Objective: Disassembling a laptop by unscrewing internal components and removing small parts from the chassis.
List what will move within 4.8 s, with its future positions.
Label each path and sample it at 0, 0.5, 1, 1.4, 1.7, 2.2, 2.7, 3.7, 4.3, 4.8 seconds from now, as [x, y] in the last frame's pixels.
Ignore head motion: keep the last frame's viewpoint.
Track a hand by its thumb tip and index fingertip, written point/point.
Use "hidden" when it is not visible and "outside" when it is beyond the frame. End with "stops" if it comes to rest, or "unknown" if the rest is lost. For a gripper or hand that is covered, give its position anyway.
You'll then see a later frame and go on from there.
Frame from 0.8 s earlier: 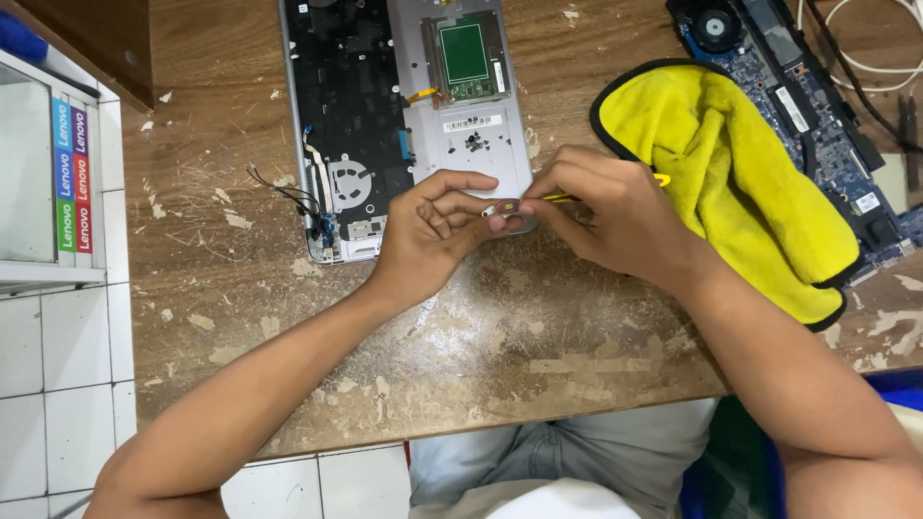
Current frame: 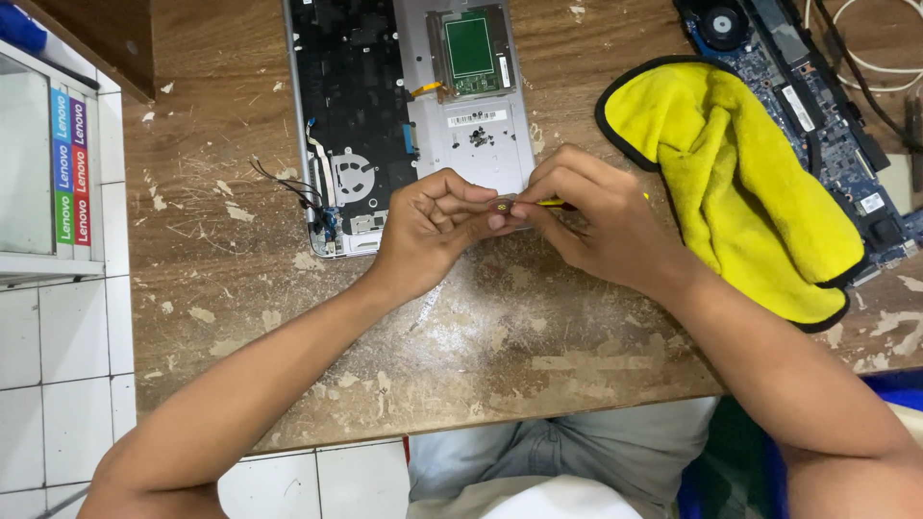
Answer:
small silver metal part: [505, 206] [503, 214] [507, 210] [504, 202] [504, 198] [486, 188] [497, 203] [505, 203] [482, 190] [503, 211]
thin yellow tool: [571, 202] [564, 206] [576, 199] [573, 198] [580, 194] [583, 195] [573, 202] [577, 200] [590, 190] [574, 204]
left hand: [500, 220]/[494, 199] [506, 228]/[493, 184] [502, 215]/[488, 176] [502, 209]/[485, 172] [496, 205]/[484, 166] [488, 197]/[487, 174] [497, 218]/[497, 194] [507, 222]/[512, 204] [487, 201]/[488, 181] [507, 225]/[509, 197]
right hand: [512, 206]/[521, 206] [508, 211]/[515, 209] [515, 198]/[523, 198] [514, 199]/[523, 200] [523, 192]/[531, 194] [525, 195]/[533, 198] [512, 201]/[520, 204] [512, 207]/[526, 208] [529, 186]/[541, 190] [513, 211]/[527, 211]

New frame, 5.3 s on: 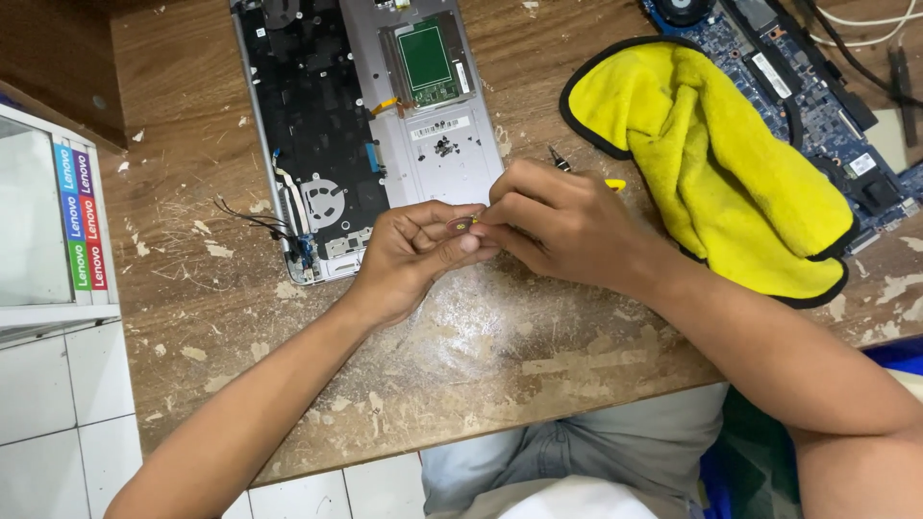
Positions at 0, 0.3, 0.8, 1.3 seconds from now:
left hand: [478, 241]/[485, 207] [473, 230]/[480, 205] [469, 222]/[475, 207] [469, 221]/[475, 209]
right hand: [479, 224]/[494, 226] [477, 217]/[489, 219] [478, 209]/[491, 215] [487, 196]/[489, 200]

